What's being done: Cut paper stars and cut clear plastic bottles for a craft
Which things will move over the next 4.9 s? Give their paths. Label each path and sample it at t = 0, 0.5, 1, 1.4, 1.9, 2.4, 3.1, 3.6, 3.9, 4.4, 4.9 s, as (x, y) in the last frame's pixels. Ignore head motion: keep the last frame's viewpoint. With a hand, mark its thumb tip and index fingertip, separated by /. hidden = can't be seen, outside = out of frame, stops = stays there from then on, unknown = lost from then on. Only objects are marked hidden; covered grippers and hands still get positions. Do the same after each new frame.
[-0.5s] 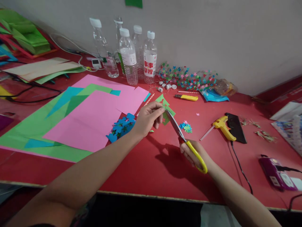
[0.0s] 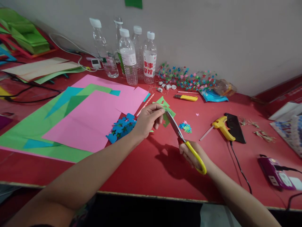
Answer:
green paper sheet with star cutouts: (165, 110) (164, 111) (165, 110) (165, 112) (167, 114) (168, 116) (167, 118) (169, 118) stops

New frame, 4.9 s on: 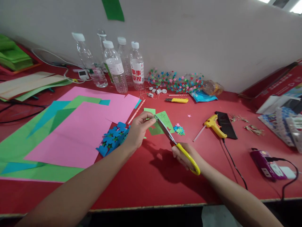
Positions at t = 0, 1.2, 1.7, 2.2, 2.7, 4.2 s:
yellow-handled scissors: (176, 144) (205, 126) (210, 124) (200, 125) (202, 126) (186, 138)
green paper sheet with star cutouts: (161, 123) (186, 122) (190, 120) (179, 126) (176, 127) (159, 102)
small green paper star: (155, 118) (163, 127) (174, 128) hidden hidden hidden
left hand: (156, 119)/(155, 121) (164, 127)/(161, 129) (175, 129)/(172, 130) (180, 126)/(178, 120) (171, 129)/(173, 125) (170, 110)/(169, 110)
right hand: (168, 147)/(175, 156) (194, 124)/(199, 132) (199, 122)/(203, 130) (187, 127)/(193, 138) (187, 129)/(188, 134) (177, 141)/(183, 149)

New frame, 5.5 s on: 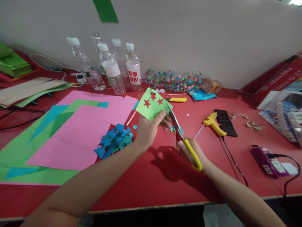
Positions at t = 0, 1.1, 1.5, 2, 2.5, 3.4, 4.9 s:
green paper sheet with star cutouts: (153, 105) (155, 105) (158, 113) (158, 109) (159, 114) (158, 112) (151, 96)
left hand: (167, 110)/(167, 116) (162, 109)/(163, 117) (167, 113)/(163, 128) (166, 113)/(157, 126) (168, 115)/(162, 132) (166, 114)/(167, 125) (157, 108)/(153, 109)

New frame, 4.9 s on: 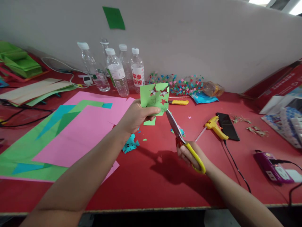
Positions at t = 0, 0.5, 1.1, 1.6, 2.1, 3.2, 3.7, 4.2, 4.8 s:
green paper sheet with star cutouts: (155, 98) (154, 98) (160, 93) (161, 92) (161, 94) (160, 94) (158, 99) (155, 107) (156, 106)
left hand: (161, 110)/(156, 111) (161, 109)/(157, 110) (168, 109)/(168, 117) (164, 110)/(159, 120) (164, 111)/(156, 121) (164, 111)/(157, 121) (169, 109)/(167, 119) (171, 114)/(165, 128) (170, 114)/(167, 127)
right hand: (178, 147)/(182, 156) (175, 147)/(181, 157) (175, 146)/(180, 157) (179, 148)/(180, 159) (178, 148)/(181, 158) (177, 145)/(182, 155) (181, 144)/(180, 158) (176, 145)/(175, 157) (179, 142)/(181, 156)

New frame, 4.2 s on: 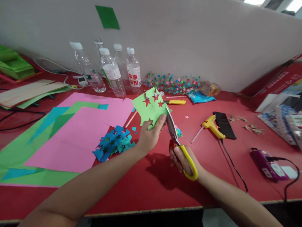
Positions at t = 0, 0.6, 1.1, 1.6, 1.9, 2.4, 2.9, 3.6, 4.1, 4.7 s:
green paper sheet with star cutouts: (151, 107) (151, 106) (158, 93) (167, 93) (169, 96) (171, 99) (172, 99) (172, 101) (170, 98) (169, 98)
left hand: (166, 114)/(161, 129) (166, 115)/(163, 128) (157, 107)/(157, 119) (159, 106)/(157, 112) (158, 106)/(155, 114) (157, 108)/(154, 114) (157, 107)/(153, 114) (159, 109)/(153, 115) (159, 109)/(155, 115) (160, 110)/(156, 117)
right hand: (172, 145)/(172, 158) (175, 142)/(177, 156) stops

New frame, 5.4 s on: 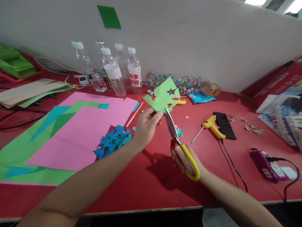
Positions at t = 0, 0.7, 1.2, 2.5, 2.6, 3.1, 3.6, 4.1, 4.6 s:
green paper sheet with star cutouts: (163, 96) (166, 96) (174, 106) (175, 116) stops
left hand: (162, 112)/(160, 119) (163, 112)/(162, 118) (157, 106)/(156, 111) (161, 109)/(161, 113) stops
right hand: (174, 144)/(174, 158) (173, 143)/(176, 156) (172, 145)/(177, 157) (174, 147)/(179, 156) (174, 147)/(179, 157) (173, 146)/(180, 156) (173, 146)/(182, 158) (174, 146)/(181, 156) (173, 145)/(179, 155)

